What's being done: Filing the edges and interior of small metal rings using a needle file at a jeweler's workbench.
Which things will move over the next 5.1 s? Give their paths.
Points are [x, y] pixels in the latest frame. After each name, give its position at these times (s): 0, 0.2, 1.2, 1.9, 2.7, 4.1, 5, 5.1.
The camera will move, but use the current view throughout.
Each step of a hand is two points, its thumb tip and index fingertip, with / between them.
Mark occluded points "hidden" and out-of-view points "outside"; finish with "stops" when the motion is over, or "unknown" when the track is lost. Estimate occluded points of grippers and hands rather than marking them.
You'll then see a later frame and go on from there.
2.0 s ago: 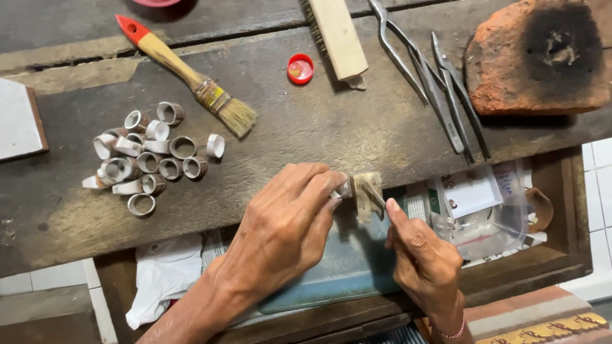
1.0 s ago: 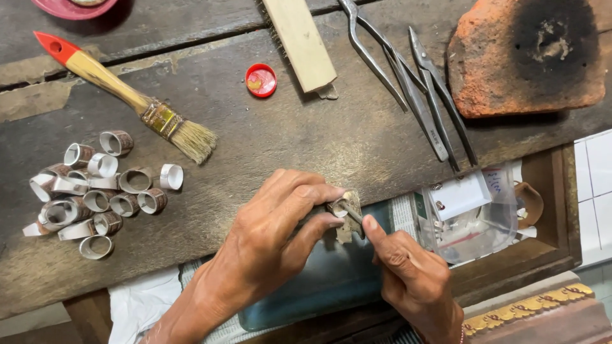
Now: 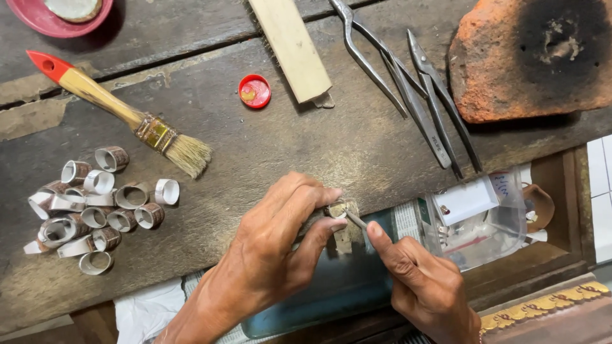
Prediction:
small silver ring: [337, 209] [338, 210] [354, 208] [362, 209] stops
left hand: [339, 219]/[337, 199] [341, 220]/[334, 203] [348, 215]/[363, 191] [351, 222]/[366, 195] [358, 225]/[368, 192] [360, 224]/[361, 196] stops

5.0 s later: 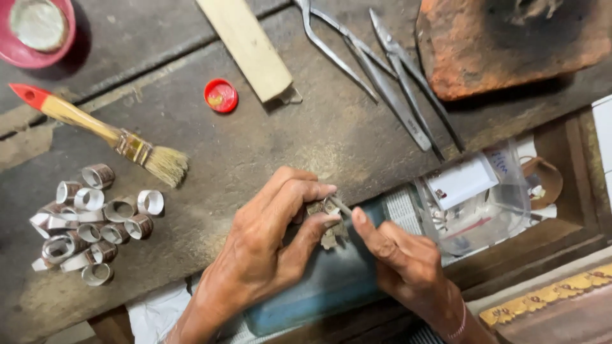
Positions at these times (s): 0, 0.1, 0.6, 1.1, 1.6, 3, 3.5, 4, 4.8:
right hand: [377, 238]/[359, 217] [388, 243]/[366, 223] [379, 242]/[361, 219] [379, 232]/[360, 212] [383, 224]/[362, 208] [384, 221]/[362, 204] [384, 224]/[363, 205] [389, 227]/[365, 208] [381, 230]/[363, 212]

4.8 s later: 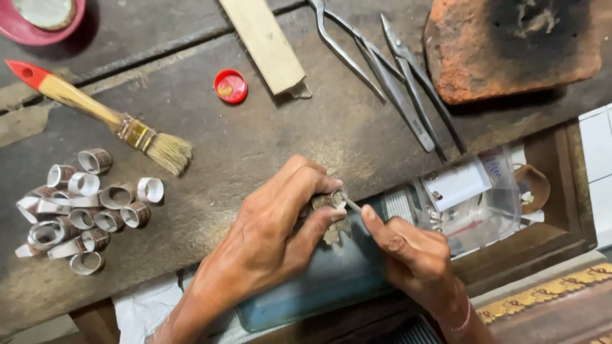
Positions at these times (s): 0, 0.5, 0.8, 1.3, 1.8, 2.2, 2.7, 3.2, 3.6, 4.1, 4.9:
steel needle file: [354, 205] [355, 211] [352, 209] [353, 214] [350, 209] [350, 208] [348, 215] [349, 215] [348, 212] [347, 213] [351, 219]
right hand: [383, 232]/[368, 212] [388, 238]/[368, 219] [383, 237]/[366, 217] [385, 244]/[366, 223] [379, 243]/[364, 218] [380, 245]/[362, 217] [374, 252]/[360, 223] [378, 252]/[361, 227] [375, 246]/[360, 220] [380, 250]/[359, 226] [386, 249]/[365, 228]

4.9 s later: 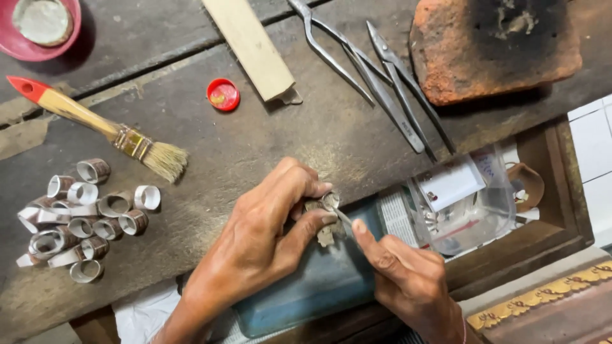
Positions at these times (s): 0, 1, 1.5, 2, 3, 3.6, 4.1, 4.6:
small silver ring: [331, 201] [329, 203] [327, 203] [328, 202] [328, 203] [326, 201] [331, 245] [334, 246]
steel needle file: [344, 218] [345, 204] [345, 206] [344, 202] [344, 199] [369, 203] [364, 239] [364, 233]
left hand: [325, 209]/[319, 200] [326, 208]/[319, 202] [324, 210]/[326, 196] [323, 208]/[325, 197] [325, 209]/[325, 197] [328, 216]/[328, 192] [320, 275]/[336, 241] [325, 275]/[339, 237]
right hand: [380, 247]/[358, 226] [373, 236]/[358, 213] [388, 227]/[359, 210] [376, 226]/[357, 205] [374, 224]/[357, 202] [379, 228]/[385, 201] [354, 255]/[359, 239] [353, 248]/[359, 237]

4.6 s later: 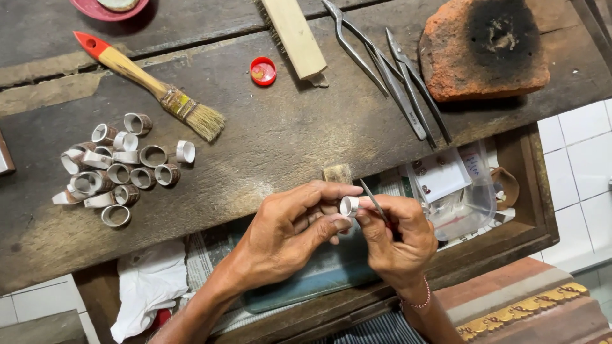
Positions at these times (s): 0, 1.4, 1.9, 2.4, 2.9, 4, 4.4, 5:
steel needle file: [374, 201] [375, 206] [380, 211] [375, 214] [370, 215] [383, 199] [379, 203] [370, 207]
left hand: [345, 222]/[357, 194] [341, 221]/[344, 195] [340, 214]/[356, 188] [339, 215]/[361, 191] [341, 218]/[359, 188] [346, 221]/[354, 192] [345, 221]/[352, 191] [348, 228]/[353, 197]
right hand: [363, 214]/[369, 204] [363, 215]/[371, 202] [359, 219]/[368, 213] [356, 224]/[368, 220] [356, 225]/[368, 216] [374, 213]/[368, 203] [371, 215]/[367, 205] [363, 220]/[367, 205]

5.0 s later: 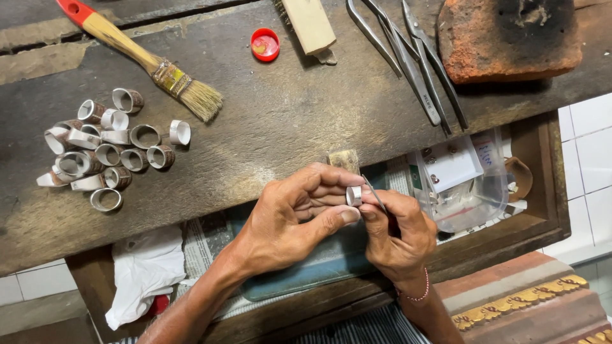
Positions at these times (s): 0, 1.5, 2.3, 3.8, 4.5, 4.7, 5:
small silver ring: [354, 196] [344, 189] [350, 190] [342, 147] stops
steel needle file: [376, 196] [385, 186] [374, 181] [355, 173] stops
left hand: [353, 218]/[359, 185] [346, 211]/[345, 178] [354, 204]/[361, 177] [344, 155]/[346, 138] [342, 154]/[342, 136] [342, 154]/[341, 139] [340, 152]/[338, 142]
right hand: [369, 210]/[373, 194] [380, 201]/[381, 184] [387, 205]/[382, 184] [389, 196]/[371, 179] [399, 191]/[370, 170] stops

